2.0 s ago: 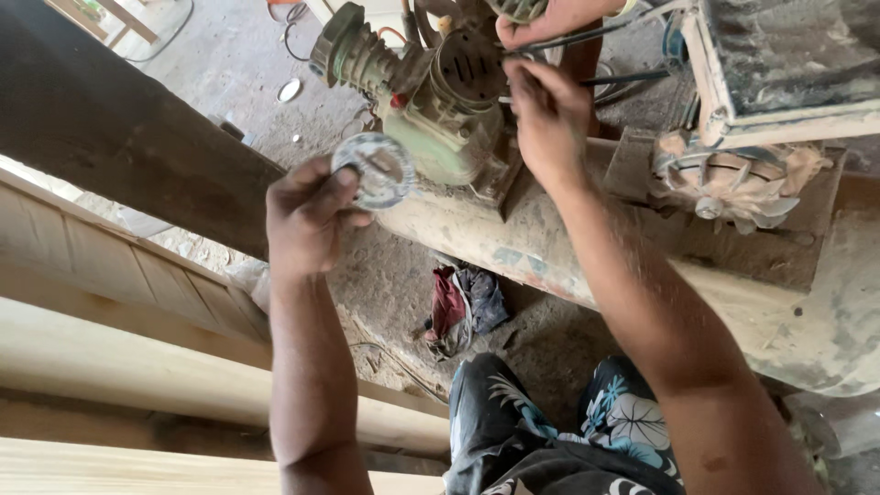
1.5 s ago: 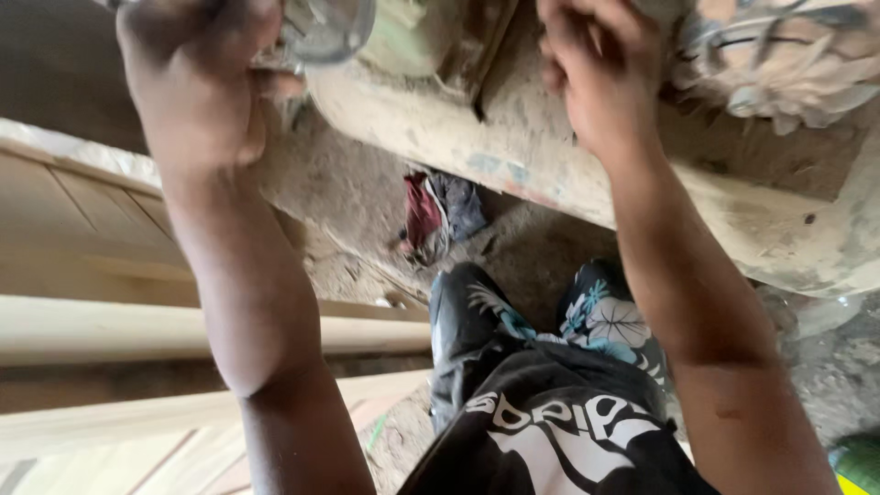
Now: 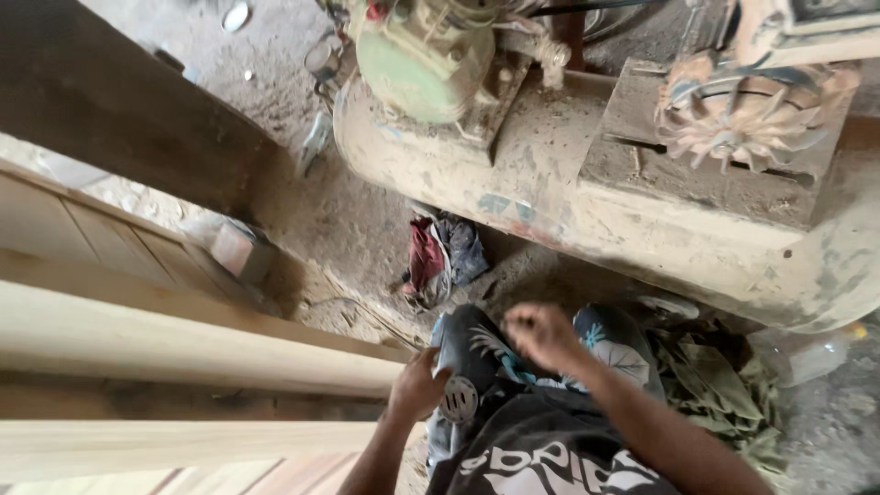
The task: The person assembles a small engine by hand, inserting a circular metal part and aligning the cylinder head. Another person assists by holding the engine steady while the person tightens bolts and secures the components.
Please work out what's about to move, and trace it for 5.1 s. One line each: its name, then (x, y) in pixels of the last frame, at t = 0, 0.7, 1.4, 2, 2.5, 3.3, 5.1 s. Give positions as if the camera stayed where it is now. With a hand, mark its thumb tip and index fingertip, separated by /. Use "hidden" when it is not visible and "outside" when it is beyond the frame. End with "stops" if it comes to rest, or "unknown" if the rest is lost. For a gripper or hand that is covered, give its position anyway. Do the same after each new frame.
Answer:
thin metal reed strip: hidden hidden (500, 167) (527, 188) (538, 208) (536, 230) hidden
left hand: (453, 370)/(442, 347) (439, 242)/(455, 275) (421, 107)/(423, 82) (515, 171)/(513, 189) (476, 199)/(494, 199) (509, 247)/(522, 239) outside
right hand: (507, 324)/(505, 322) (604, 400)/(638, 370) (507, 191)/(505, 200) (533, 202)/(532, 203) (547, 213)/(557, 206) (566, 218)/(558, 221) (467, 45)/outside

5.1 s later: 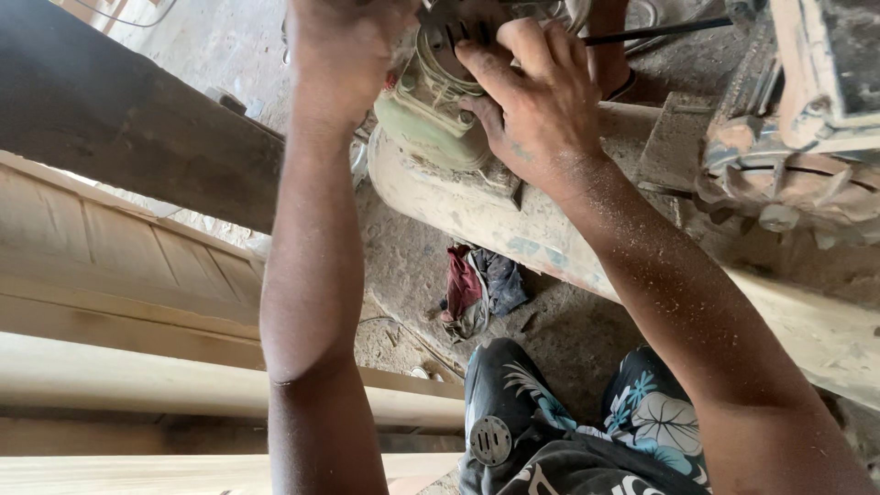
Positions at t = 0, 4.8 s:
round slotted metal valve plate: (491, 440) (495, 397)
left hand: (422, 0)/outside (496, 394)/(484, 368)

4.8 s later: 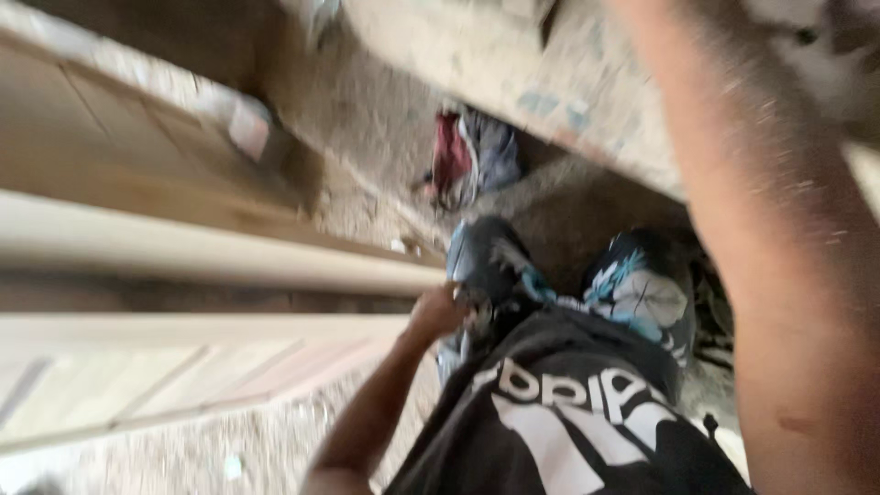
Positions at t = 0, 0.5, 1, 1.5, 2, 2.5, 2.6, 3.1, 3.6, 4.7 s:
round slotted metal valve plate: (474, 311) (455, 198) outside outside outside (401, 73) (403, 63) (415, 48) outside outside
left hand: (469, 309)/(458, 284) (420, 194)/(425, 184) outside outside outside (373, 81)/(337, 20) (383, 72)/(353, 18) (381, 47)/(371, 18) outside outside

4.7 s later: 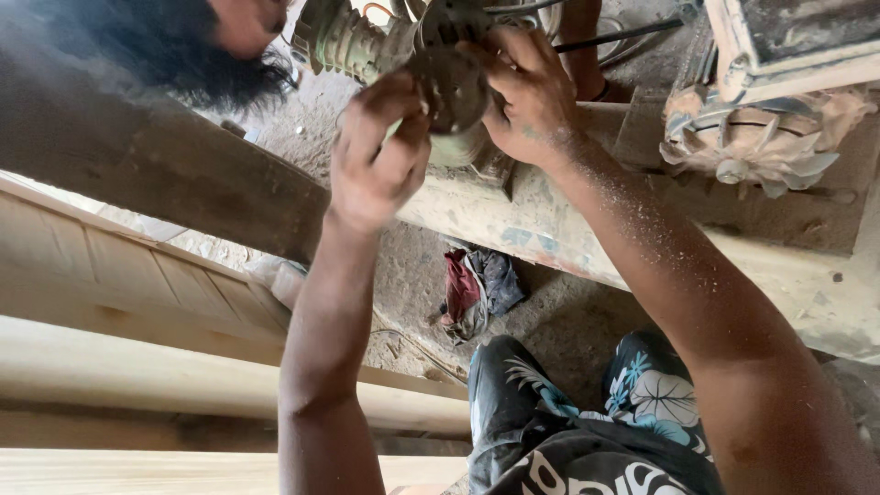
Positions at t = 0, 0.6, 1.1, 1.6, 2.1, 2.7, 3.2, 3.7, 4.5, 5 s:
round slotted metal valve plate: (445, 91) (449, 167) (475, 232) (511, 292) (535, 295) (529, 292) (527, 280) (521, 286) stops
thin metal reed strip: hidden hidden (550, 214) (546, 253) (542, 296) (530, 294) hidden hidden hidden hidden
left hand: (422, 107)/(424, 118) (420, 185)/(419, 188) (453, 253)/(451, 249) (502, 292)/(516, 277) (483, 255)/(498, 263) (530, 275)/(529, 265) (528, 289)/(519, 276) (524, 298)/(525, 281) (524, 294)/(517, 284) (538, 323)/(525, 296)
right hand: (472, 86)/(469, 52) (485, 80)/(467, 50) (552, 217)/(551, 205) (538, 271)/(522, 275) (576, 246)/(511, 275) (553, 239)/(506, 273) (556, 232)/(505, 259) (552, 238)/(501, 266) (550, 238)/(499, 270) (558, 239)/(492, 258)

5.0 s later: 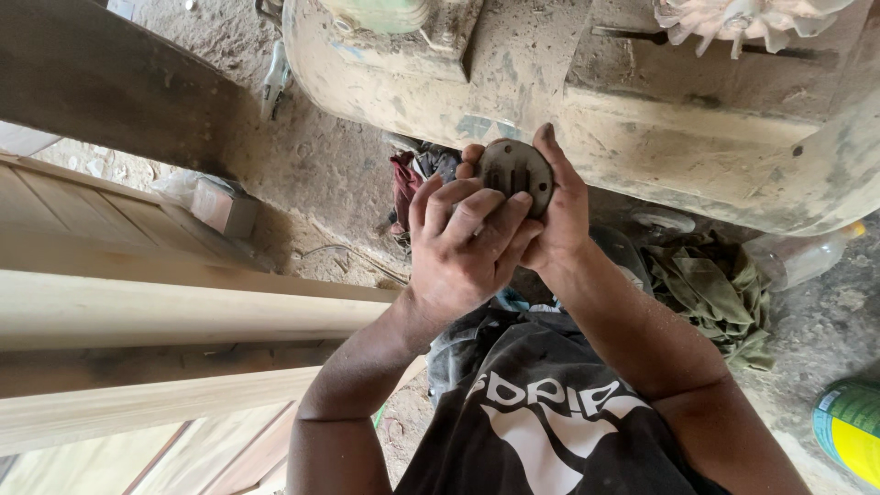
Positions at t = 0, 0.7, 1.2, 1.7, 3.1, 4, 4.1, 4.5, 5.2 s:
round slotted metal valve plate: (514, 180) (489, 27) outside outside outside outside outside stops
left hand: (539, 229)/(527, 196) (455, 63)/(458, 39) outside outside outside outside outside outside outside
right hand: (556, 129)/(478, 155) (507, 27)/outside outside outside outside outside outside outside outside

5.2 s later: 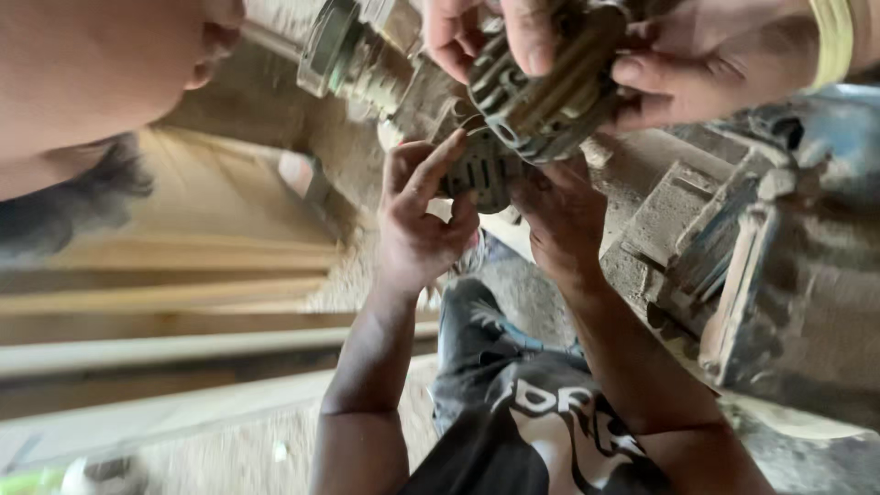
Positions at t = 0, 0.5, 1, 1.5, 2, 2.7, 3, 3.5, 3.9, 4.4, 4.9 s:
round slotted metal valve plate: (480, 173) (479, 213) (460, 243) (454, 250) (464, 236) (475, 242) (483, 238) (482, 239) (479, 236) (483, 243) (484, 274)
left hand: (460, 202)/(453, 139) (444, 240)/(438, 193) (445, 327)/(428, 244) (440, 325)/(411, 279) (452, 300)/(432, 223) (464, 291)/(443, 204) (479, 285)/(455, 194) (471, 287)/(450, 196) (471, 284)/(448, 194) (479, 299)/(451, 207) (478, 315)/(451, 235)
right hand: (519, 194)/(522, 151) (518, 217)/(531, 175) (513, 225)/(524, 187) (514, 232)/(523, 203) (512, 230)/(522, 198) (531, 250)/(535, 238) (548, 249)/(536, 219) (539, 251)/(543, 226) (539, 243)/(542, 223) (532, 229)/(526, 196) (639, 191)/(611, 184)

